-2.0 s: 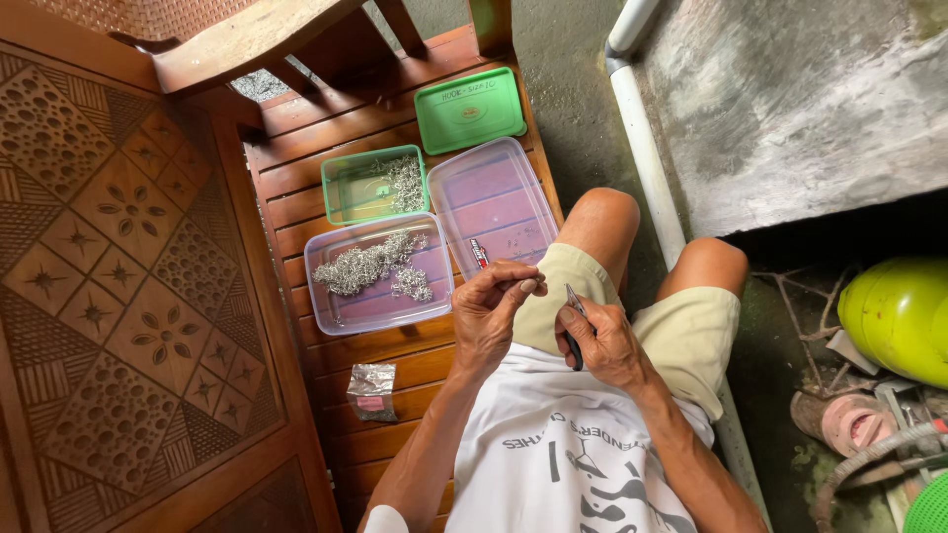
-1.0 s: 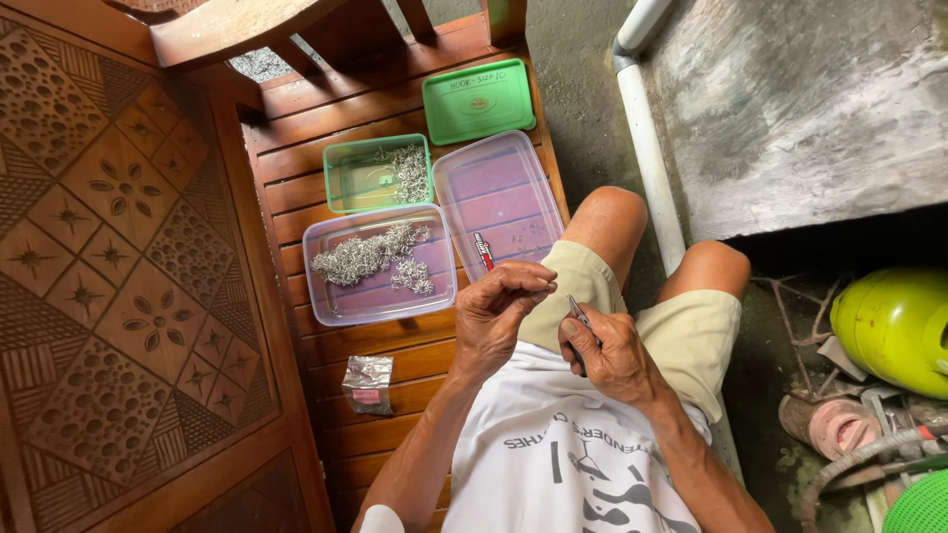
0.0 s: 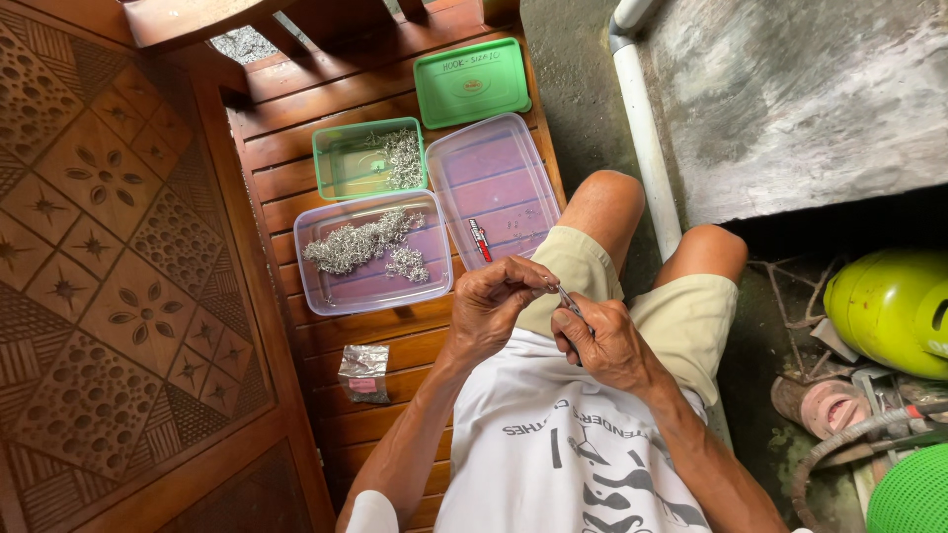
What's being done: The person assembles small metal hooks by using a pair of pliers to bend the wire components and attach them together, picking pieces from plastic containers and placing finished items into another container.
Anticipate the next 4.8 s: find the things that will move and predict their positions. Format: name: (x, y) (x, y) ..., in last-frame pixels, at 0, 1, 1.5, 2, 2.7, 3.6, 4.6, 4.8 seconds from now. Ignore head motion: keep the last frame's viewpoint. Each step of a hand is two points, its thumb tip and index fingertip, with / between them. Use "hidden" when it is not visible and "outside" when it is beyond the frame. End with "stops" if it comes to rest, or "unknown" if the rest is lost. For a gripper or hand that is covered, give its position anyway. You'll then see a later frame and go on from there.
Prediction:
small black-handled pliers: (572, 320) (563, 331) (561, 332) (562, 331) (558, 333) (567, 314) (563, 338) (561, 333)
left hand: (549, 288)/(546, 285) (542, 291)/(539, 300) (539, 282)/(545, 295) (542, 293)/(536, 298) (535, 291)/(537, 303) (540, 279)/(548, 294) (542, 284)/(535, 296) (542, 280)/(536, 293)
right hand: (556, 309)/(560, 338) (549, 318)/(552, 349) (543, 318)/(549, 349) (550, 318)/(551, 353) (545, 321)/(547, 353) (551, 303)/(569, 335) (552, 317)/(546, 353) (547, 314)/(543, 349)

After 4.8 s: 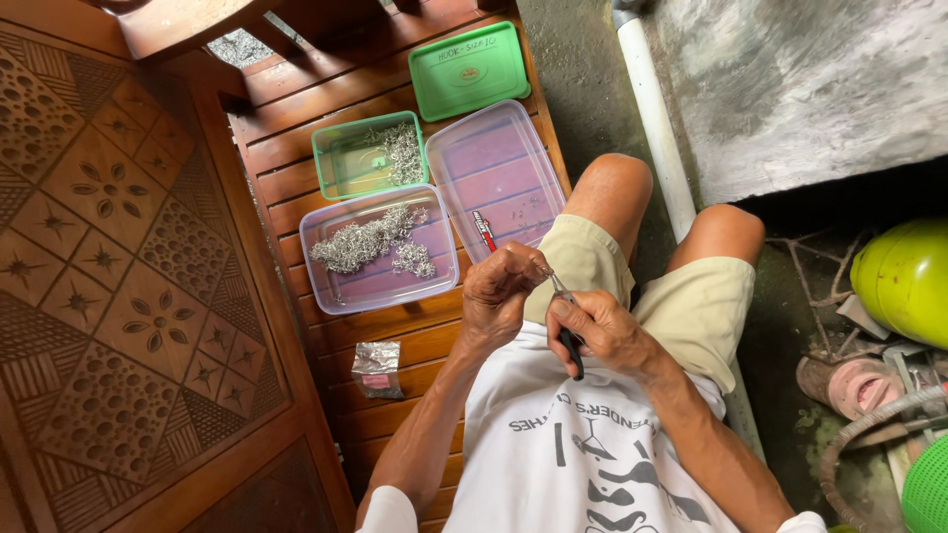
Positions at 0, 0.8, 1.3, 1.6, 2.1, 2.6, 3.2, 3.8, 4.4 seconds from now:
small black-handled pliers: (567, 323) (564, 291) (566, 311) (568, 316) (567, 316) (582, 333) (576, 322) (565, 320) (563, 321)
left hand: (546, 270)/(539, 284) (542, 259)/(543, 274) (539, 257)/(528, 261) (545, 264)/(533, 264) (550, 271)/(535, 269) (556, 280)/(544, 275) (557, 280)/(541, 278) (549, 276)/(534, 273) (545, 276)/(530, 273)
right hand: (553, 305)/(549, 341) (559, 287)/(563, 303) (550, 289)/(551, 327) (554, 296)/(552, 333) (549, 301)/(553, 336) (573, 308)/(568, 351) (562, 307)/(570, 341) (551, 304)/(559, 340) (550, 306)/(555, 339)

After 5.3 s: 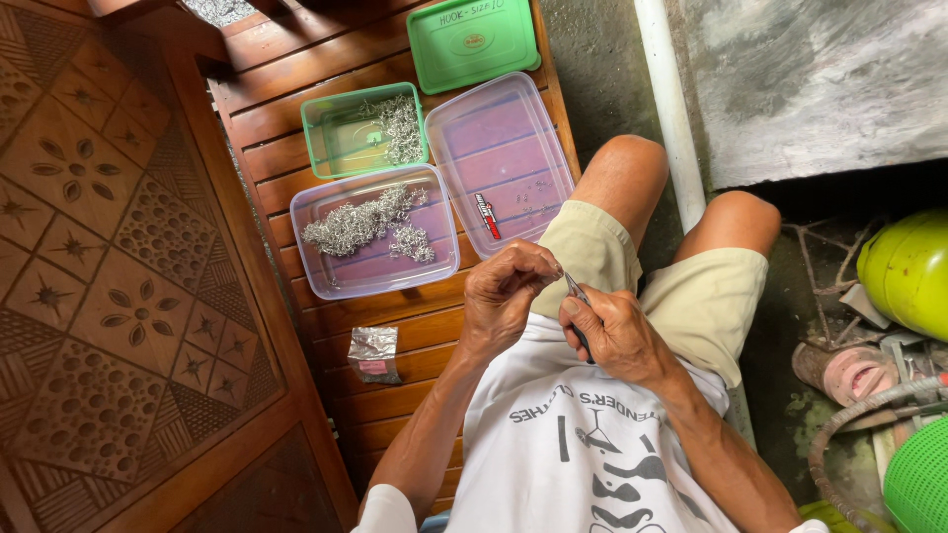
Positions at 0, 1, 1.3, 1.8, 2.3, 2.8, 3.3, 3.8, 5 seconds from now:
small black-handled pliers: (579, 312) (578, 311) (578, 315) (581, 317) (585, 313) (582, 295) (579, 279) (579, 269) (576, 277)
small silver wire hook: (561, 271) (563, 268) (561, 267) (559, 267) (559, 265) (559, 257) (559, 252) (563, 245) (568, 234)
left hand: (557, 272)/(555, 275) (558, 266)/(553, 277) (556, 262)/(553, 276) (552, 262)/(552, 277) (549, 256)/(555, 274) (551, 256)/(555, 270) (556, 253)/(555, 266) (559, 242)/(555, 251) (561, 234)/(558, 240)
right hand: (565, 299)/(568, 334) (563, 295)/(567, 330) (562, 294)/(565, 338) (562, 297)/(570, 335) (566, 292)/(576, 330) (566, 282)/(580, 309) (567, 270)/(586, 282) (571, 259)/(588, 271) (565, 260)/(569, 291)

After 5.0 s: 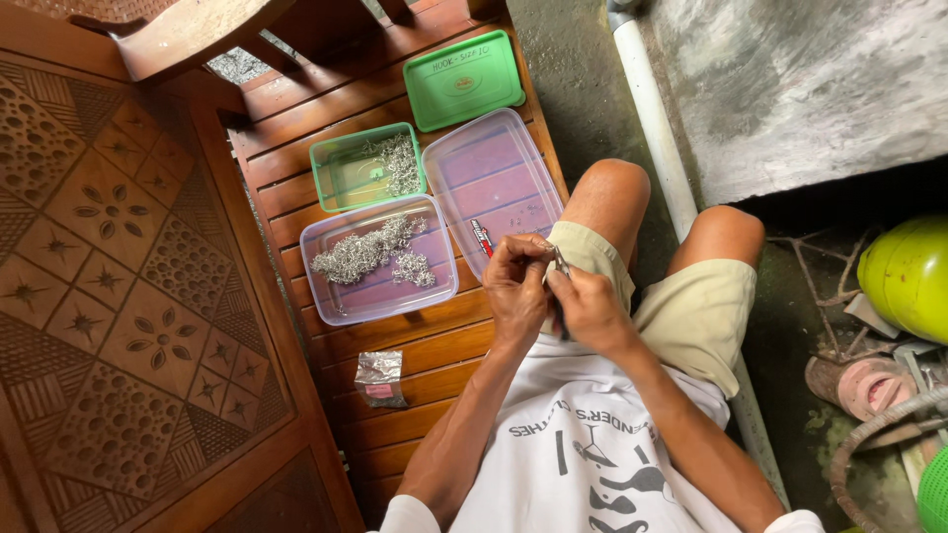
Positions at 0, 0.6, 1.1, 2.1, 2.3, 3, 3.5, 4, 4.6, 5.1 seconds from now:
small black-handled pliers: (563, 289) (563, 298) (564, 295) (574, 286) (575, 286) (578, 281) (583, 283) stops
small silver wire hook: (552, 249) (553, 246) (553, 243) (466, 236) (407, 204) hidden hidden hidden hidden hidden
left hand: (546, 249)/(542, 255) (548, 250)/(540, 252) (549, 246)/(544, 249) (471, 246)/(477, 239) (416, 203)/(420, 200) (405, 257)/(404, 253) (492, 239)/(494, 237) (506, 235)/(508, 239) (523, 236)/(520, 242) (514, 244)/(512, 237)
right hand: (551, 273)/(558, 303) (554, 265)/(547, 301) (554, 262)/(549, 297) (561, 266)/(557, 292) (565, 265)/(560, 286) (570, 257)/(562, 277) (575, 254)/(567, 274) (579, 254)/(570, 275) stops

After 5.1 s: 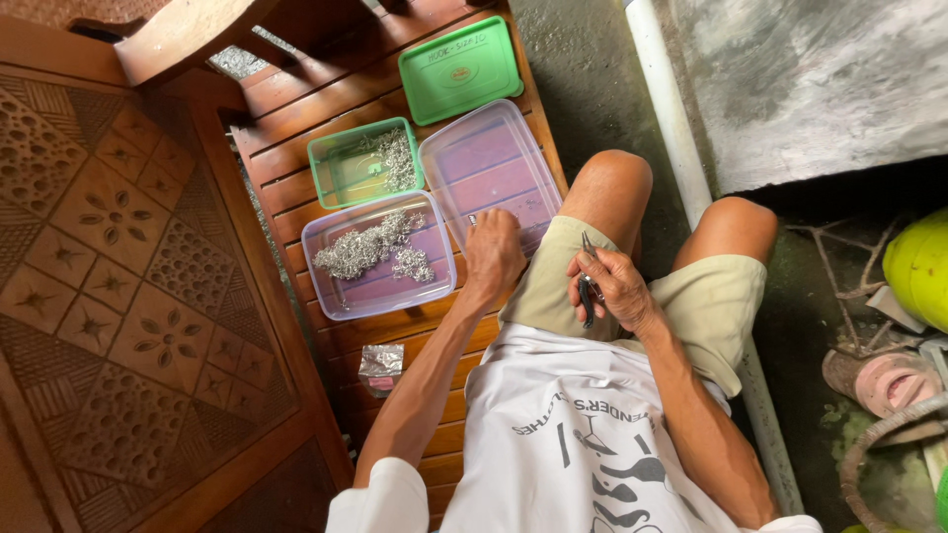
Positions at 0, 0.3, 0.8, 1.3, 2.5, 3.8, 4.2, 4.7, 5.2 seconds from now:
small black-handled pliers: (587, 280) (570, 286) (561, 293) (566, 298) (581, 353) (570, 324) (564, 322) stops
tiny metal wire piece: hidden (539, 262) (539, 275) (544, 278) (570, 306) (554, 290) (548, 288) (543, 284) (545, 281)
left hand: (514, 239)/(512, 233) (531, 249)/(528, 257) (537, 268)/(536, 272) (541, 274)/(541, 275) (564, 312)/(566, 296) (552, 289)/(554, 284) (546, 288)/(550, 284) stops
right hand: (580, 253)/(569, 275) (548, 276)/(562, 292) (548, 294)/(566, 299) (547, 297)/(565, 302) (570, 334)/(565, 376) (554, 310)/(564, 345) (547, 310)/(562, 346) (544, 306)/(555, 344) (546, 301)/(555, 340)

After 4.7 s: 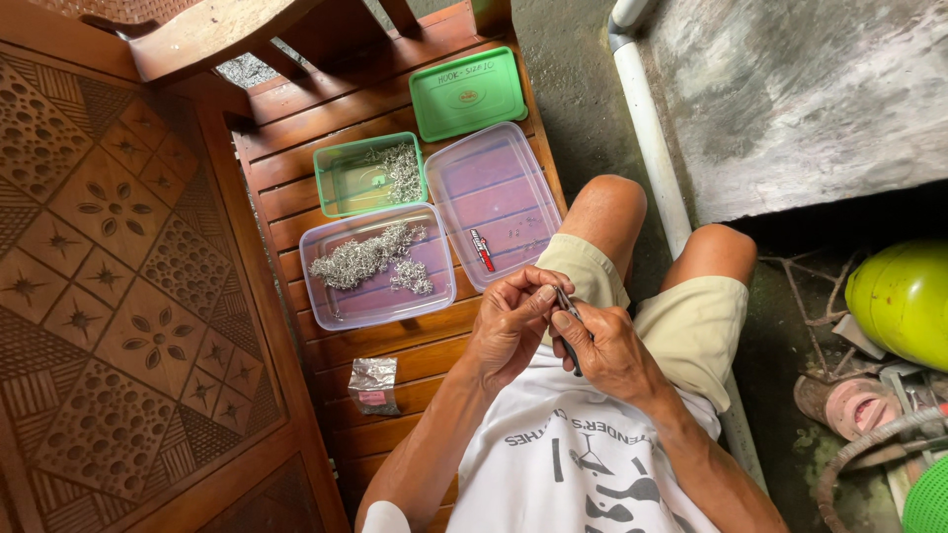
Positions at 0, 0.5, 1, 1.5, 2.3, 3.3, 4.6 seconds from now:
left hand: (559, 288)/(560, 286) (559, 286)/(559, 282) (555, 285)/(556, 283) (553, 282)/(553, 284) (448, 277)/(451, 272) (437, 277)/(433, 278) (545, 299)/(543, 293)
right hand: (554, 310)/(563, 349) (555, 306)/(562, 345) (552, 306)/(555, 342) (551, 307)/(554, 341) (564, 298)/(562, 333) (563, 294)/(560, 327) (557, 317)/(568, 349)

